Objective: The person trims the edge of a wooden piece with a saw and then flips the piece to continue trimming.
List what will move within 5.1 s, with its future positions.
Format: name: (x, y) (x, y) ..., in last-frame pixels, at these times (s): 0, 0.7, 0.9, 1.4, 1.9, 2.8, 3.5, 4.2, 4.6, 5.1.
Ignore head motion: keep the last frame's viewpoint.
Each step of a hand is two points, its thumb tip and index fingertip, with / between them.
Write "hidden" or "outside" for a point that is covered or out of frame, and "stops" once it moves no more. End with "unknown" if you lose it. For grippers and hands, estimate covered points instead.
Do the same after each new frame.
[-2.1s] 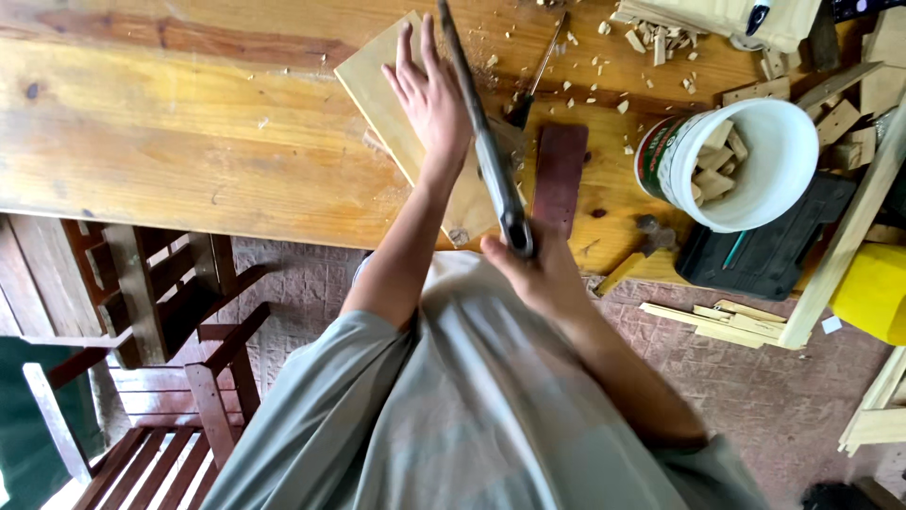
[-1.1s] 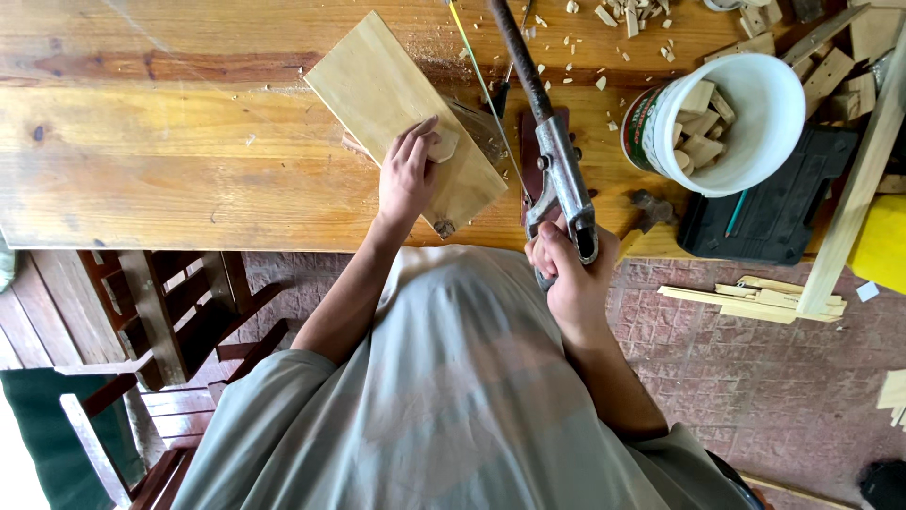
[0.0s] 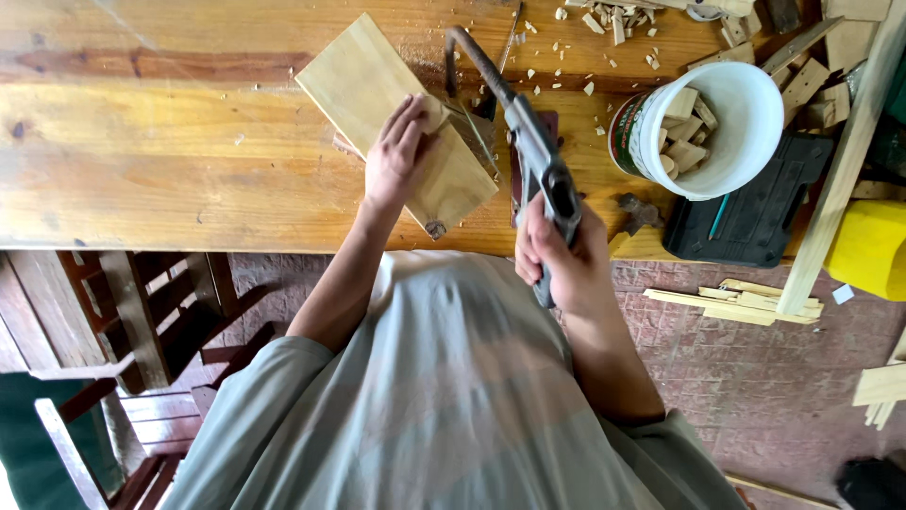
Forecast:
metal hacksaw: (521, 125) (457, 90) (456, 86) (452, 105) (439, 111) (441, 73) (450, 93) (448, 89) (439, 97) (443, 85)
left hand: (441, 135)/(427, 118) (437, 134)/(432, 109) (434, 131)/(431, 107) (437, 129)/(433, 103) (415, 68)/(411, 50) (437, 49)/(382, 4) (409, 88)/(401, 28) (416, 57)/(382, 8) (406, 58)/(381, 7) (402, 63)/(375, 8)
right hand: (534, 224)/(534, 242) (470, 189)/(472, 207) (468, 189)/(472, 206) (448, 191)/(467, 208) (436, 198)/(454, 207) (432, 148)/(444, 174) (438, 175)/(457, 199) (443, 171)/(459, 190) (435, 188)/(454, 189) (436, 171)/(448, 169)

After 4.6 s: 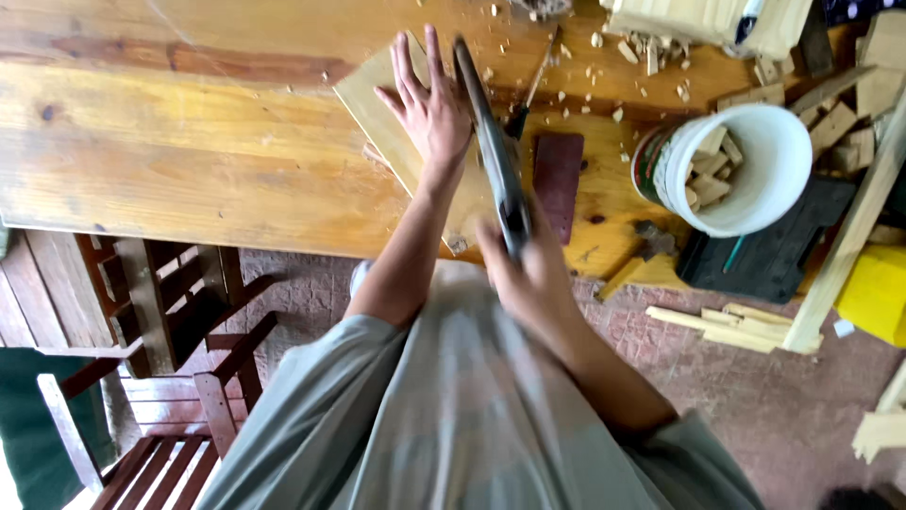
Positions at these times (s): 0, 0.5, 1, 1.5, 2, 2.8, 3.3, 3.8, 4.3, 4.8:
metal hacksaw: (490, 139) (497, 130) (499, 153) (481, 126) (488, 159) (482, 119) (500, 130) (512, 157) (488, 148) (497, 142)
left hand: (445, 80)/(426, 31) (440, 85)/(421, 33) (439, 90)/(421, 39) (444, 88)/(417, 35) (459, 73)/(412, 31) (469, 74)/(411, 34) (429, 102)/(407, 29) (439, 87)/(415, 33) (451, 86)/(428, 28) (444, 86)/(426, 31)
right hand: (477, 225)/(494, 226) (482, 211)/(492, 209) (483, 248)/(503, 250) (468, 199)/(487, 185) (480, 251)/(497, 239) (479, 184)/(478, 174) (494, 208)/(500, 215) (518, 256)/(518, 271) (473, 227)/(493, 259) (488, 214)/(503, 250)

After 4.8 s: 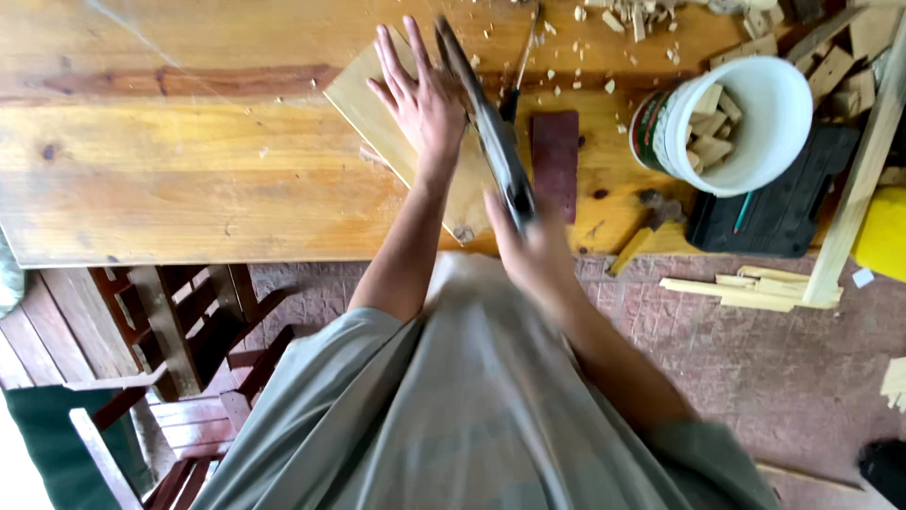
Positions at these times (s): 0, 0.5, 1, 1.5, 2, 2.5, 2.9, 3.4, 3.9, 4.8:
metal hacksaw: (490, 125) (464, 106) (492, 112) (493, 98) (528, 96) (587, 150) (603, 163) (561, 153) (519, 143) (511, 133)
small rounded wooden piece: hidden hidden hidden (458, 135) (434, 132) (451, 138) (461, 146) (470, 136) (468, 134) (464, 131)
left hand: (431, 79)/(406, 25) (436, 71)/(402, 23) (449, 112)/(428, 84) (461, 159)/(460, 139) (443, 153)/(430, 113) (459, 148)/(447, 136) (459, 156)/(471, 149) (468, 156)/(476, 139) (454, 80)/(430, 52) (440, 77)/(429, 46)
right hand: (489, 198)/(508, 232) (465, 178)/(482, 184) (494, 189)/(518, 216) (482, 165)/(494, 191) (529, 164)/(540, 202) (574, 224)/(581, 249) (587, 239)/(590, 265) (552, 233)/(558, 258) (517, 228)/(530, 253) (507, 223)/(522, 243)

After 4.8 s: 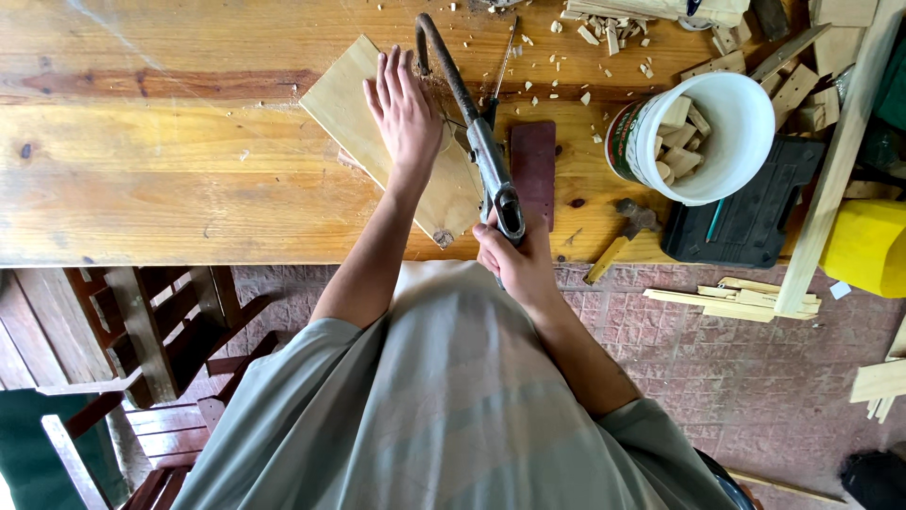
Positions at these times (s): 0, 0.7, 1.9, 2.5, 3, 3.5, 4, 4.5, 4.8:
metal hacksaw: (480, 136) (477, 141) (485, 140) (491, 128) (488, 130) (472, 135) (460, 130) (465, 109) (471, 114)
left hand: (419, 82)/(408, 52) (432, 91)/(409, 52) (450, 124)/(455, 101) (453, 125)/(456, 123) (458, 154)/(434, 126) (443, 152)/(438, 141) (442, 148)/(443, 136) stops
right hand: (477, 224)/(492, 244) (475, 229)/(492, 248) (481, 227)/(494, 244) (508, 228)/(516, 240) (497, 220)/(507, 238) (483, 224)/(492, 235) (465, 218)/(480, 239) (462, 190)/(474, 216) (469, 197)/(484, 216)

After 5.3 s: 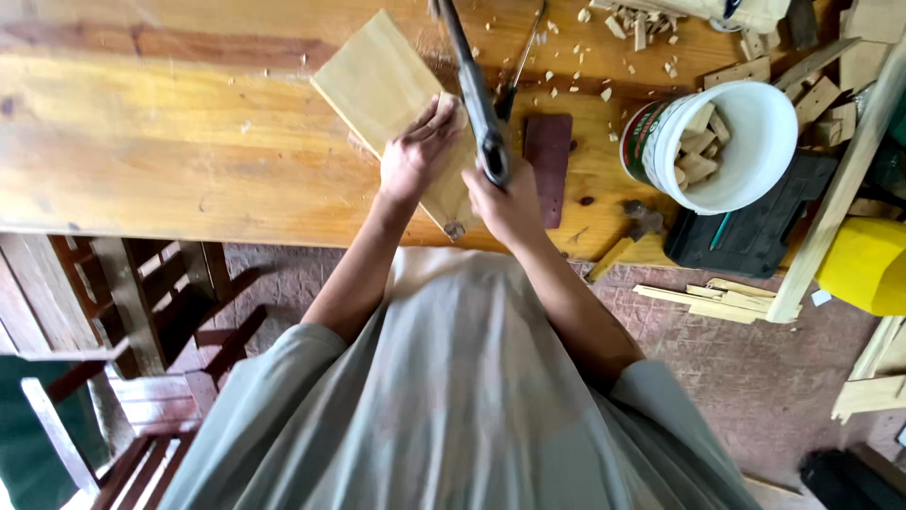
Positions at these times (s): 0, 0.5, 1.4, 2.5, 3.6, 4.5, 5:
metal hacksaw: (473, 85) (497, 119) (495, 125) (496, 132) (491, 91) (475, 118) (476, 103)
left hand: (454, 130)/(460, 116) (458, 131)/(463, 116) (458, 130)/(461, 116) (456, 128)/(460, 112) (453, 124)/(462, 112) (433, 50)/(418, 16) (428, 59)/(401, 3)
right hand: (464, 171)/(479, 189) (490, 206)/(504, 224) (482, 209)/(494, 245) (482, 222)/(500, 243) (477, 147)/(490, 169) (468, 200)/(492, 233) (474, 176)/(483, 196)

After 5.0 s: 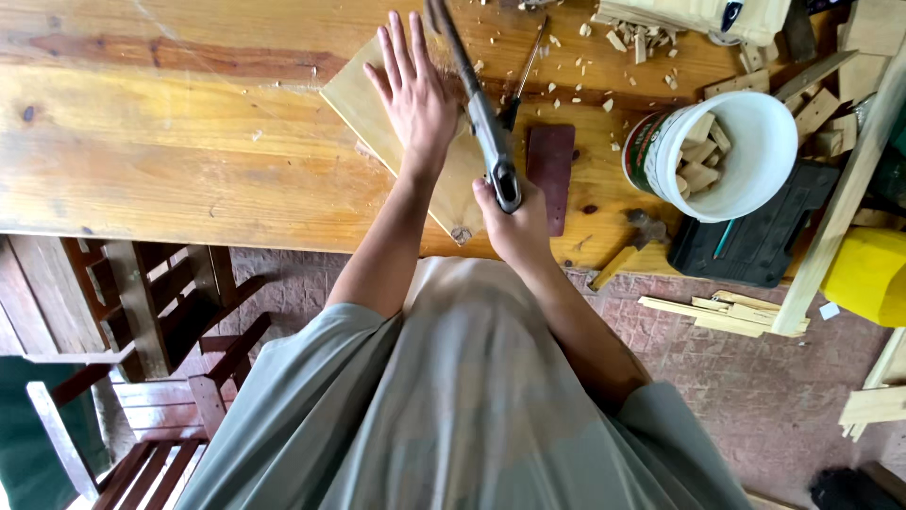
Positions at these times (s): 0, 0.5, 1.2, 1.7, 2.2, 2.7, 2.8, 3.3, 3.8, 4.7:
metal hacksaw: (481, 113) (481, 114) (491, 130) (471, 113) (479, 109) (483, 102) (493, 121) (489, 126) (481, 109) (481, 124)
left hand: (435, 72)/(410, 19) (436, 64)/(403, 25) (428, 82)/(407, 18) (433, 76)/(412, 19) (427, 55)/(399, 20) (422, 72)/(403, 15) (422, 66)/(405, 16) (445, 91)/(410, 26) (455, 55)/(399, 14) (455, 150)/(445, 115)
right hand: (479, 183)/(488, 203) (470, 190)/(483, 211) (478, 216)/(497, 221) (464, 185)/(477, 171) (466, 186)/(479, 182) (473, 177)/(482, 163) (483, 209)/(499, 193) (491, 197)/(495, 193) (475, 181)/(477, 168) (484, 197)/(487, 223)

